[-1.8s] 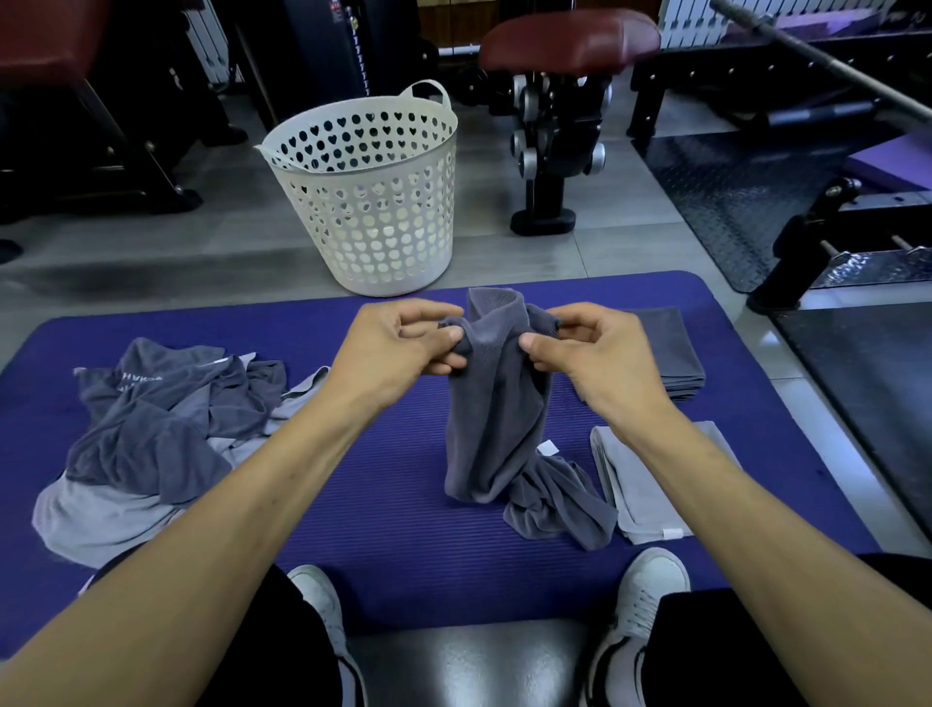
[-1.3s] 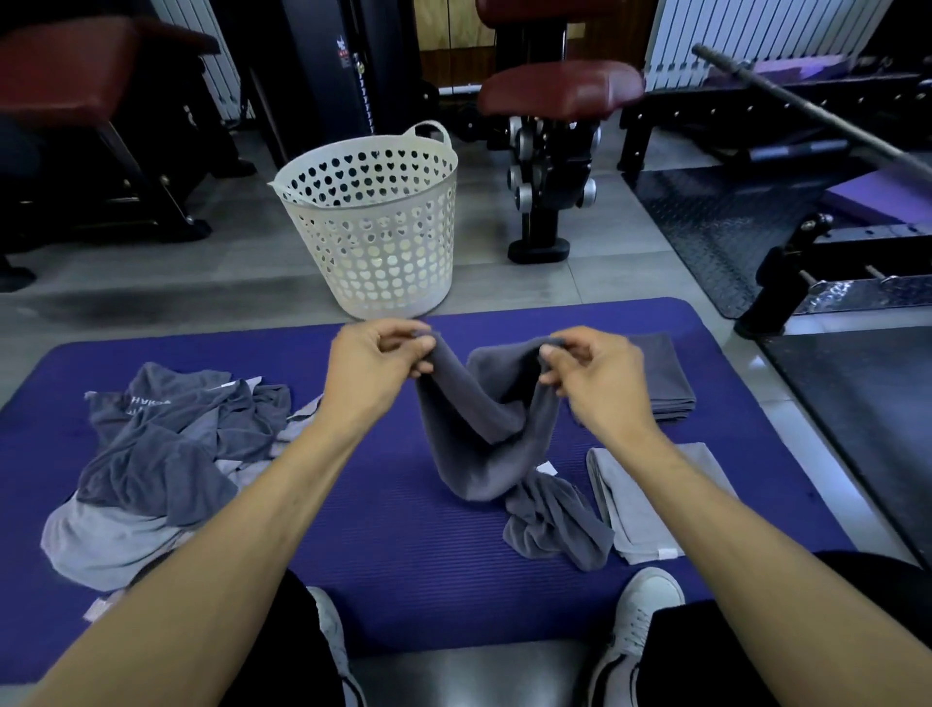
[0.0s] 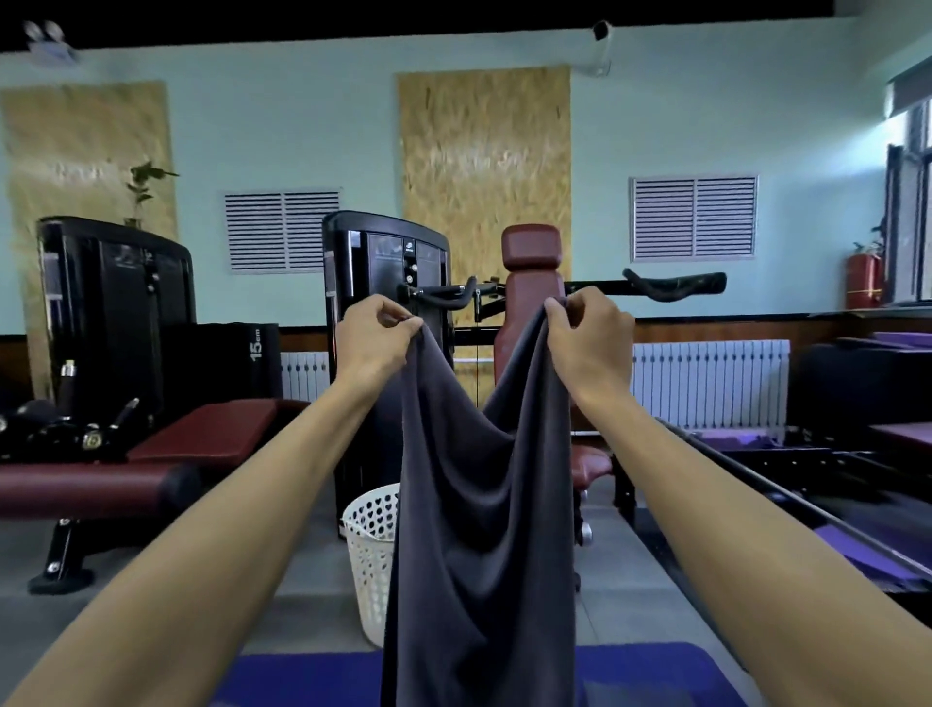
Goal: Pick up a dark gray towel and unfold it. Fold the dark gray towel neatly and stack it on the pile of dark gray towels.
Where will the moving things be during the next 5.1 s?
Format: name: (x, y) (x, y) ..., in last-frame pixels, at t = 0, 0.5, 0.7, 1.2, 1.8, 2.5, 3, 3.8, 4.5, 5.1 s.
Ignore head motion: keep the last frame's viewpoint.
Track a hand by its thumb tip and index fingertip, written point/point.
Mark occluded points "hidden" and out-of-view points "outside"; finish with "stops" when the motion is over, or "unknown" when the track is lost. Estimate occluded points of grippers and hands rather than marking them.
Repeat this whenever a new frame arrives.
dark gray towel with white logo: (485, 547) (482, 525) (495, 466) (473, 424) (487, 632) outside outside outside outside outside
left hand: (417, 316)/(412, 320) (433, 387)/(436, 394) (428, 338)/(430, 338) (403, 296)/(405, 293) (427, 461)/(430, 470) outside outside outside outside outside
right hand: (556, 298)/(559, 310) (520, 360)/(523, 377) (521, 323)/(518, 329) (517, 286)/(514, 291) (540, 454)/(543, 470) (508, 689)/(520, 698) outside outside outside outside

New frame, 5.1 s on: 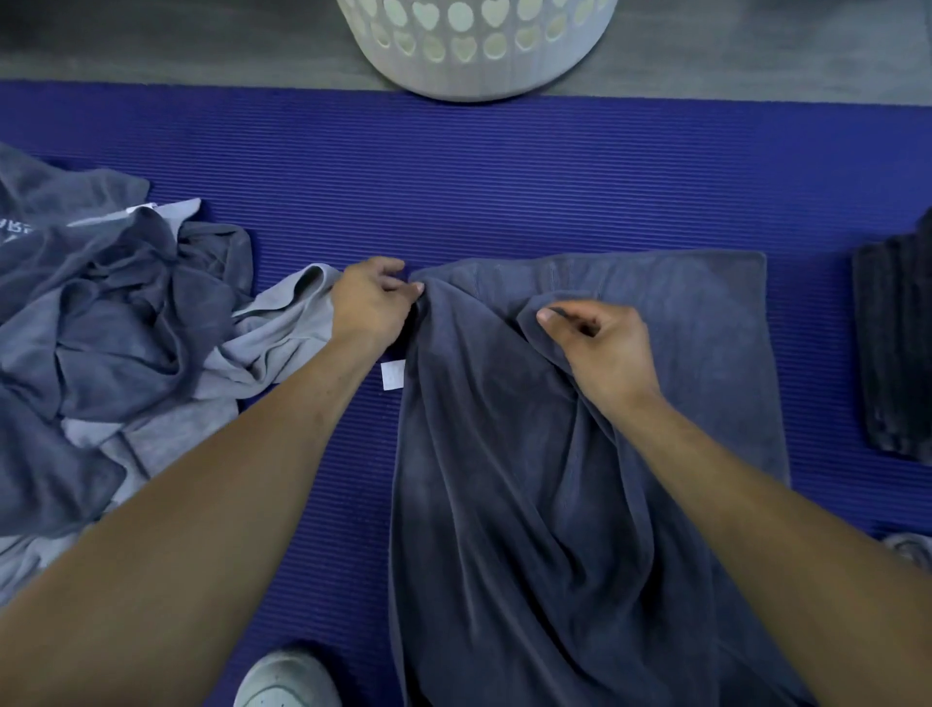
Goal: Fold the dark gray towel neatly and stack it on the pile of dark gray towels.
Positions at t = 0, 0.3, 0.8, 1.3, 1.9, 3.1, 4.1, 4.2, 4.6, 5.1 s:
dark gray towel with white logo: (568, 488) (586, 501) (635, 482) (639, 482) (634, 517) hidden outside outside outside outside
left hand: (421, 281)/(408, 267) (484, 299)/(483, 307) (645, 301)/(639, 322) (607, 298)/(618, 308) (596, 291)/(603, 309) unknown
right hand: (547, 308)/(537, 317) (582, 340)/(568, 346) (751, 273)/(760, 281) (740, 258)/(750, 269) (765, 286)/(777, 291) unknown

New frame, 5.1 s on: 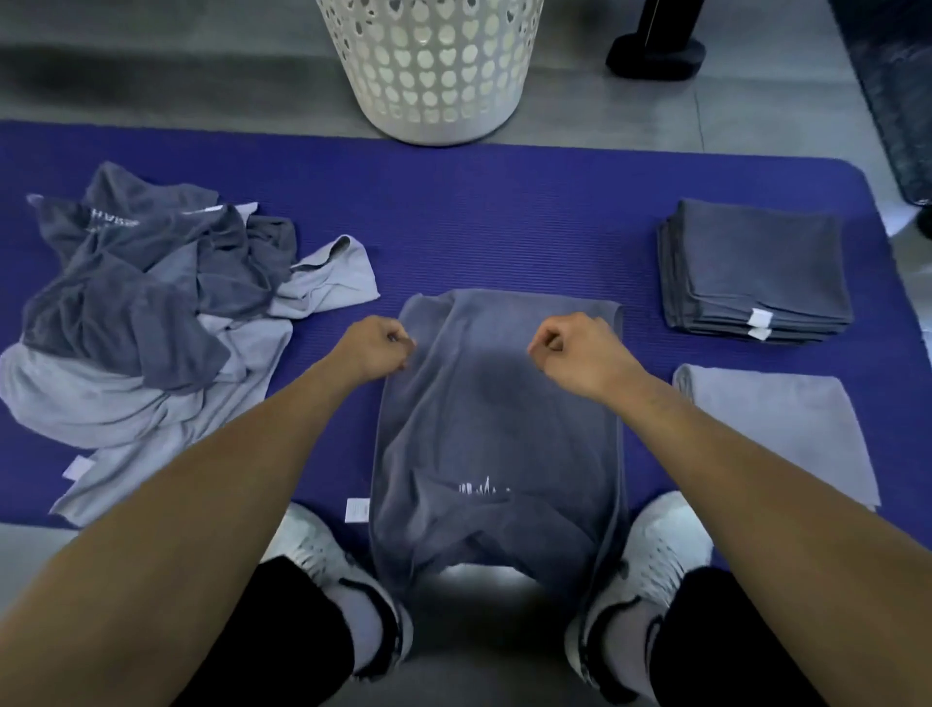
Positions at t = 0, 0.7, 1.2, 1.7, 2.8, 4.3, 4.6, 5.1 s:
dark gray towel with white logo: (498, 434) (490, 409) (489, 409) (504, 421) (504, 414) (518, 447) (526, 457) (526, 466)
left hand: (410, 344)/(408, 357) (386, 275)/(387, 286) (374, 286)/(380, 282) (549, 353)/(550, 317) (542, 352)/(549, 315) (520, 588)/(532, 580) (607, 626)/(604, 595) (607, 617)/(617, 592)
right hand: (537, 348)/(535, 361) (493, 289)/(485, 298) (474, 296)/(469, 299) (628, 321)/(627, 321) (616, 306)/(627, 315) (589, 602)/(595, 605) (620, 607)/(619, 596) (634, 611)/(628, 594)

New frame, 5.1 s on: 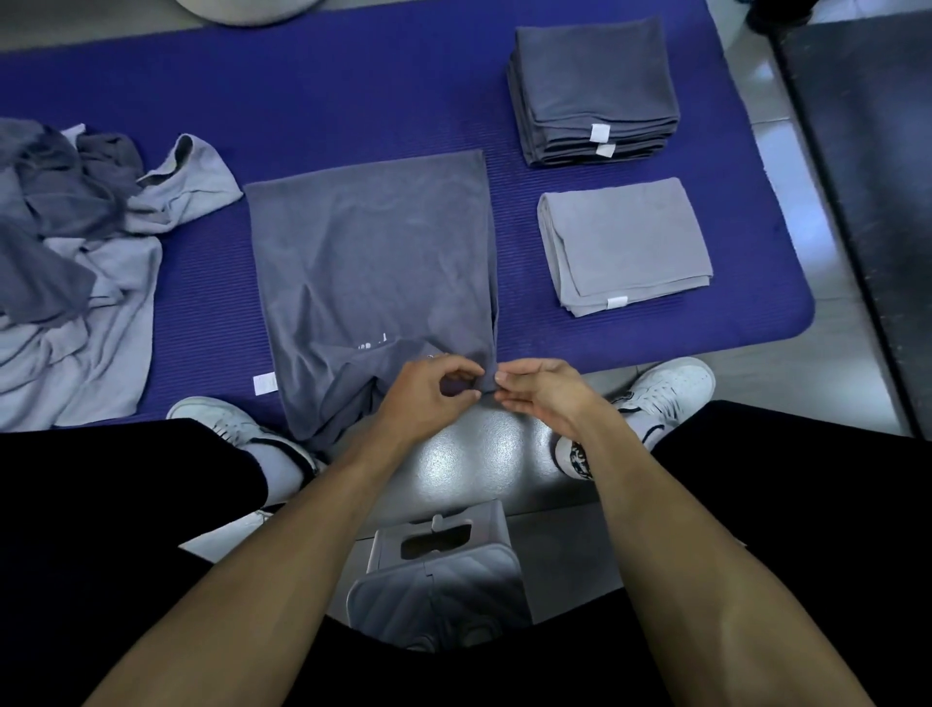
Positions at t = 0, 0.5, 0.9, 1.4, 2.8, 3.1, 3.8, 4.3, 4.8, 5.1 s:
dark gray towel with white logo: (379, 284) (377, 285) (377, 287) (375, 284) (355, 282) (349, 282) (340, 297) (275, 234) (321, 287) (250, 90)
left hand: (473, 390)/(479, 371) (462, 385)/(467, 372) (465, 382)/(475, 369) (420, 387)/(427, 377) (294, 435)/(297, 446) (309, 443)/(302, 445) (281, 444)/(282, 416) (31, 222)/(40, 203) outside/(1, 18) outside
right hand: (494, 381)/(490, 372) (489, 382)/(487, 370) (495, 383)/(493, 373) (476, 359)/(478, 354) (405, 405)/(393, 406) (413, 391)/(400, 391) (441, 369)/(422, 355) (465, 167)/(465, 147) outside outside

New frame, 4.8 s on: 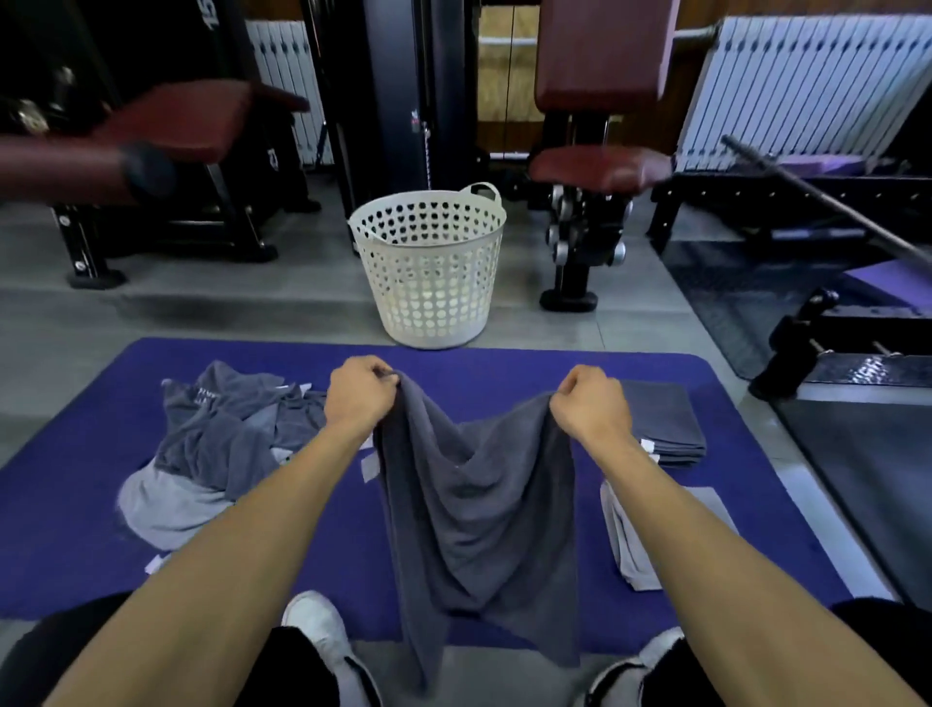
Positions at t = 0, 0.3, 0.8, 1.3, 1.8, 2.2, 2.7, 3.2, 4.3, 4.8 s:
dark gray towel with white logo: (481, 510) (476, 414) (463, 456) (468, 533) (479, 510) (496, 514) (500, 517) (500, 523) (500, 518) (519, 441)
left hand: (387, 374)/(391, 376) (403, 309)/(405, 311) (372, 448)/(372, 450) (425, 534)/(426, 537) (523, 527)/(519, 530) (530, 469)/(530, 470) (549, 475)/(547, 476) (545, 471)/(542, 473) (549, 461)/(546, 462) (488, 370)/(496, 371)
right hand: (569, 398)/(563, 396) (566, 309)/(562, 312) (551, 450)/(553, 453) (530, 536)/(535, 539) (540, 542)/(543, 536) (558, 563)/(569, 564) (569, 556)/(577, 573) (570, 571)/(574, 585) (573, 572)/(574, 582) (594, 423)/(601, 423)

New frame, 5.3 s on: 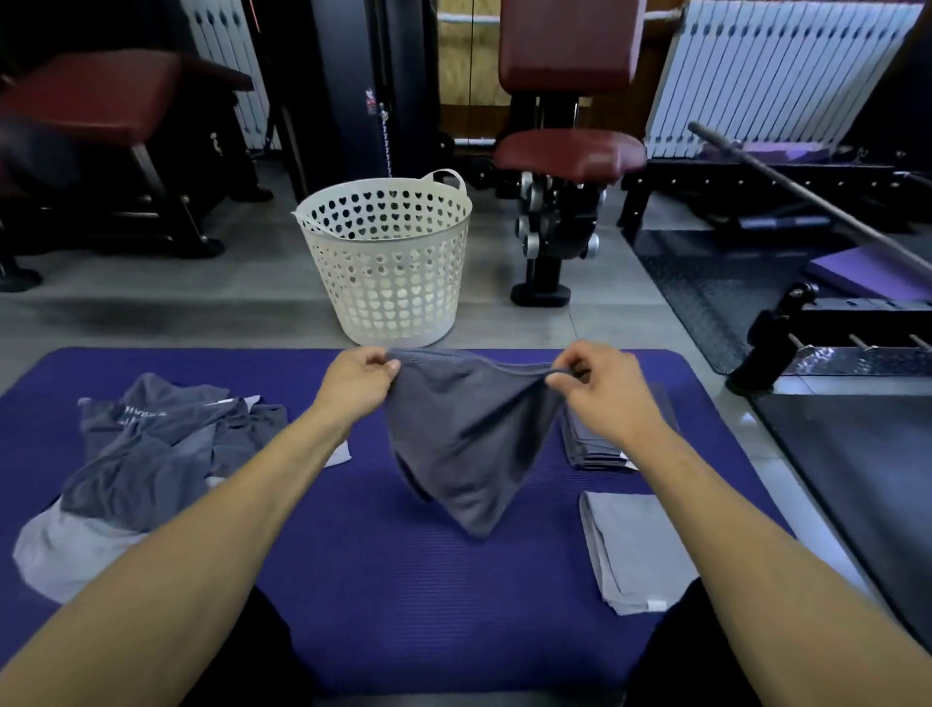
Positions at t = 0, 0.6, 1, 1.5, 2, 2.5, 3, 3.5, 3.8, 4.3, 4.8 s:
dark gray towel with white logo: (470, 427) (468, 465) (470, 456) (474, 557) (481, 427) (476, 618) (478, 586) (477, 582) (480, 578) (474, 586) (474, 586)
left hand: (400, 367)/(405, 375) (395, 373)/(395, 381) (386, 404)/(386, 410) (388, 422)/(388, 428) (401, 441)/(399, 445) (398, 622)/(394, 628) (428, 528)/(423, 529) (421, 524)/(419, 527) (440, 543)/(433, 525) (457, 576)/(438, 539) (432, 667)/(433, 626)
right hand: (551, 376)/(556, 380) (562, 388)/(569, 388) (565, 417)/(571, 430) (553, 415)/(567, 430) (564, 445)/(567, 458) (559, 617)/(566, 632) (538, 537)/(547, 547) (531, 522)/(535, 529) (524, 533)/(528, 515) (492, 581)/(503, 540) (527, 642)/(530, 623)

